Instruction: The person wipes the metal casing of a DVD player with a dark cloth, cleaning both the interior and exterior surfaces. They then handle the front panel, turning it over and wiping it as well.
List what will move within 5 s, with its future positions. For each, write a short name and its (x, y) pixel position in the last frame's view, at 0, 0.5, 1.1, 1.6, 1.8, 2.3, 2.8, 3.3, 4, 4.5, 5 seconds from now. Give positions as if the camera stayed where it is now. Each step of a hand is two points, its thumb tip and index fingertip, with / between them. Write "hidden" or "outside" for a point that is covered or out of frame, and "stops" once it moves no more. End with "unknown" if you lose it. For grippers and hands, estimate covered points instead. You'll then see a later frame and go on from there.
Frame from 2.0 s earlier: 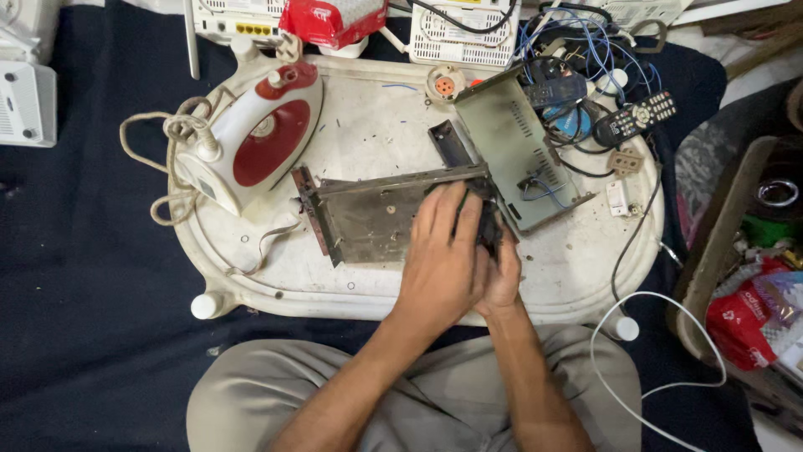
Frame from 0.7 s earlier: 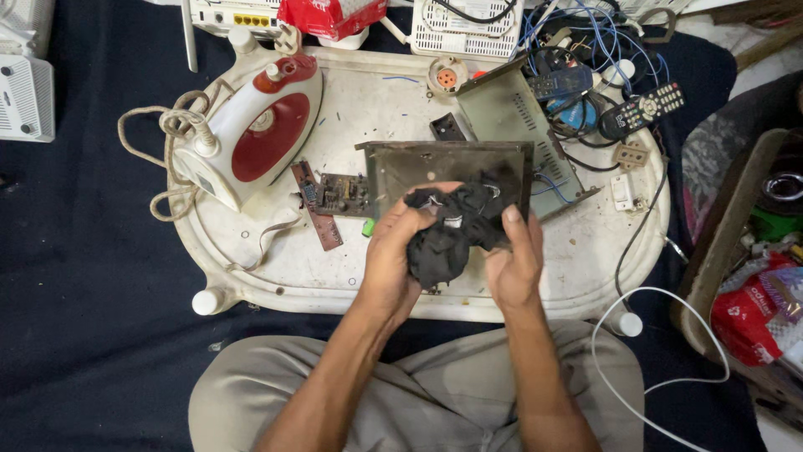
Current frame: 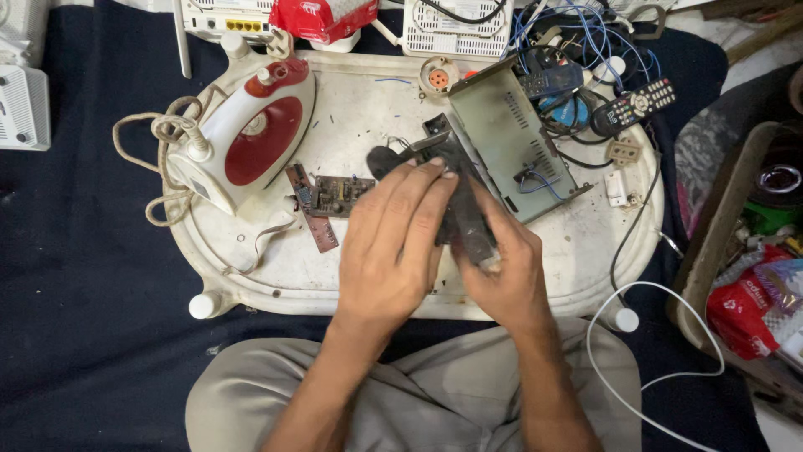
dark gray metal DVD player chassis: (454, 195) (444, 190) (446, 201) (437, 215) (425, 210) (413, 185) (418, 185) (419, 188) (427, 197) (428, 189) (433, 174)
dark cloth: (408, 176) (413, 202) (383, 226) (379, 206) (381, 216) (413, 218) (422, 205) (415, 197) (363, 169) (333, 173) (376, 176)
left hand: (441, 225)/(444, 175) (445, 252)/(452, 217) (405, 207)/(383, 158) (408, 234)/(415, 171) (408, 229)/(417, 172) (416, 251)/(424, 179) (425, 232)/(451, 185) (416, 228)/(443, 176) (370, 194)/(379, 146) (334, 217)/(329, 153) (386, 191)/(401, 150)
right hand: (459, 239)/(475, 180) (477, 250)/(472, 185) (484, 224)/(493, 194) (459, 290)/(482, 189) (476, 282)/(486, 189) (486, 220)/(473, 188) (468, 227)/(478, 185) (473, 231)/(475, 189) (496, 239)/(483, 196) (505, 236)/(489, 191) (509, 238)/(501, 186)

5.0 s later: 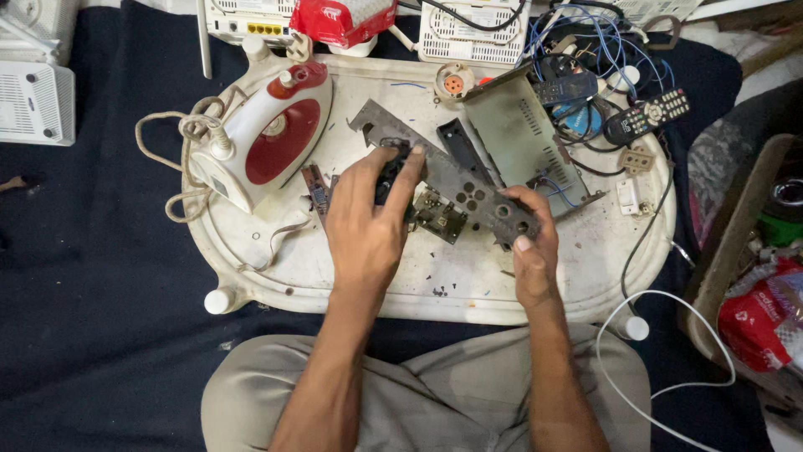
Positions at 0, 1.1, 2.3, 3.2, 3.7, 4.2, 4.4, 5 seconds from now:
dark gray metal DVD player chassis: (445, 176) (457, 182) (454, 189) (453, 191) (463, 180) (469, 182) stops
dark cloth: (391, 176) (434, 208) (419, 200) (405, 215) (443, 186) (479, 230) (418, 185) (386, 213)
left hand: (401, 191)/(416, 151) (451, 235)/(476, 193) (441, 239)/(453, 196) (386, 190)/(367, 179) (442, 234)/(458, 195) (485, 261)/(505, 225) (430, 204)/(446, 162) (371, 201)/(359, 178)
right hand: (520, 239)/(512, 189) (470, 228)/(491, 183) (467, 226)/(485, 188) (457, 227)/(482, 182) (475, 222)/(492, 182) (486, 221)/(507, 175) (473, 225)/(503, 179) (480, 214)/(507, 186)

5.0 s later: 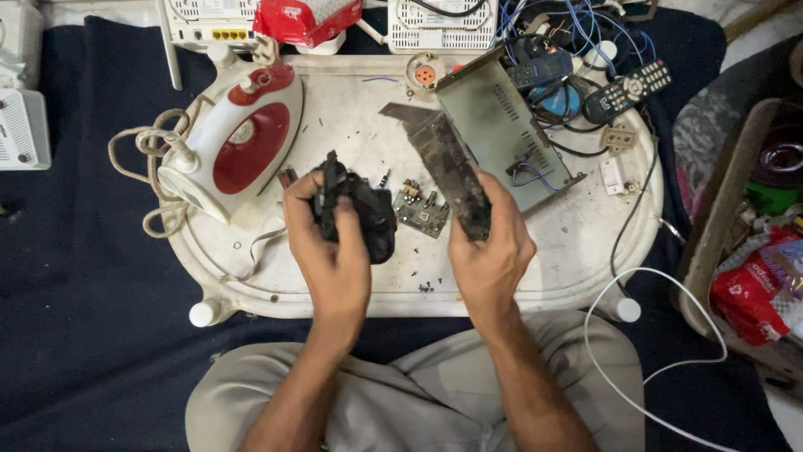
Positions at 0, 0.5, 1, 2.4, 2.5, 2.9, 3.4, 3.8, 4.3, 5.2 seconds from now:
dark gray metal DVD player chassis: (445, 167) (435, 187) (448, 193) (477, 202) (478, 205) (480, 207) (430, 163) (462, 158) (459, 127) (445, 130)
dark cloth: (359, 211) (404, 176) (393, 170) (353, 174) (381, 188) (398, 203) (403, 223) (439, 246) (430, 219) (454, 222)
left hand: (342, 199)/(327, 176) (432, 215)/(434, 173) (388, 211)/(410, 162) (364, 209)/(368, 146) (396, 215)/(398, 158) (411, 190)/(399, 160) (408, 219)/(416, 195) (454, 273)/(475, 246) (428, 244)/(460, 203) (456, 241)/(487, 198)
right hand: (460, 205)/(485, 174) (452, 219)/(468, 184) (458, 219)/(485, 190) (505, 208)/(524, 196) (508, 208)/(529, 196) (512, 194)/(524, 176) (532, 215)/(524, 157) (547, 188)/(541, 159) (533, 201)/(562, 152) (523, 212)/(551, 157)

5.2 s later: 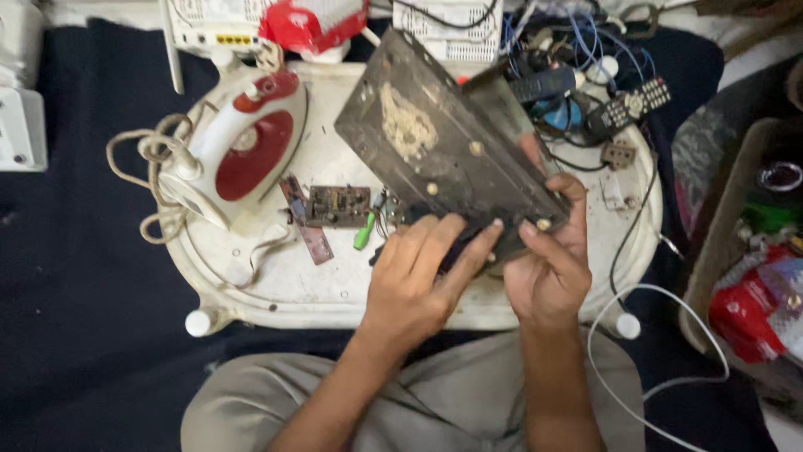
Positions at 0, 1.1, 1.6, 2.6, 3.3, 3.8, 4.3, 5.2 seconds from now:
dark gray metal DVD player chassis: (449, 151) (456, 185) (456, 189) (457, 184) (450, 195) (465, 215) (453, 217) (440, 207)
dark cloth: (458, 241) (419, 216) (436, 217) (431, 264) (474, 202) (397, 165) (426, 180) (485, 241)
left hand: (460, 259)/(491, 218) (433, 257)/(441, 195) (433, 245)/(448, 190) (431, 230)/(439, 220) (454, 247)/(467, 225) (401, 200)/(389, 165) (443, 244)/(454, 208) (477, 290)/(488, 258)
right hand: (526, 232)/(553, 179) (539, 222)/(539, 167) (547, 210)/(539, 164) (543, 203)/(531, 167) (534, 206)/(526, 171) (544, 222)/(531, 178) (520, 226)/(512, 181) (534, 192)/(511, 172)

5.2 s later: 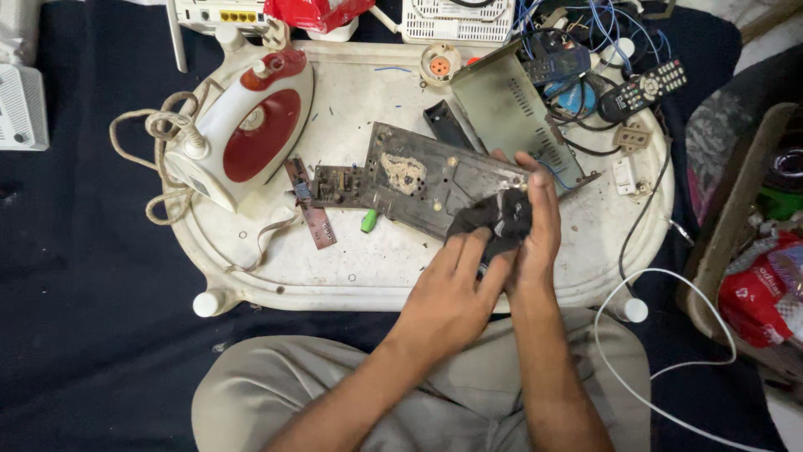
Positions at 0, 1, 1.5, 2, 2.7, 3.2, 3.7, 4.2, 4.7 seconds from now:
dark gray metal DVD player chassis: (445, 188) (489, 169) (471, 162) (483, 154) (446, 184) (459, 213) (510, 262) (498, 246) (488, 232)
dark cloth: (492, 223) (370, 145) (468, 216) (334, 174) (483, 211) (436, 160) (504, 232) (450, 210) (425, 201)
left hand: (482, 274)/(494, 241) (386, 202)/(388, 169) (488, 252)/(495, 224) (321, 200)/(318, 175) (454, 272)/(467, 240) (438, 208)/(423, 156) (480, 259)/(476, 217) (430, 221)/(427, 189) (432, 201)/(428, 166)
right hand: (545, 174)/(520, 153) (607, 176)/(563, 158) (590, 174)/(545, 155) (577, 179)/(543, 166) (474, 207)/(456, 215) (453, 220)/(440, 225) (490, 216)/(460, 174) (486, 279)/(492, 188) (500, 279)/(497, 185)

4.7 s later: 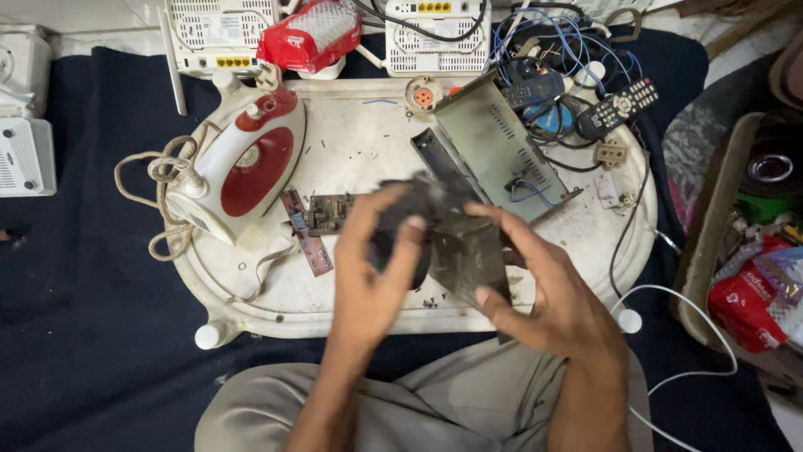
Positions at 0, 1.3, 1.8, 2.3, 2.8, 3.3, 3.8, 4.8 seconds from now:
dark gray metal DVD player chassis: (467, 251) (449, 229) (445, 217) (439, 211) (434, 218) (447, 191) (463, 194) (454, 218)
dark cloth: (408, 226) (373, 208) (342, 199) (457, 225) (437, 214) (489, 257) (381, 212) (421, 208)
left hand: (414, 225)/(408, 193) (379, 238)/(386, 190) (355, 220)/(345, 176) (450, 252)/(452, 206) (440, 244)/(437, 206) (475, 293)/(488, 258) (382, 245)/(376, 213) (410, 239)/(413, 206)
right hand: (481, 295)/(472, 208) (503, 244)/(482, 211) (500, 231)/(492, 202) (502, 201)/(508, 187) (492, 202)/(497, 191) (521, 193)/(529, 181) (536, 188)/(541, 177) (512, 202)/(517, 184)

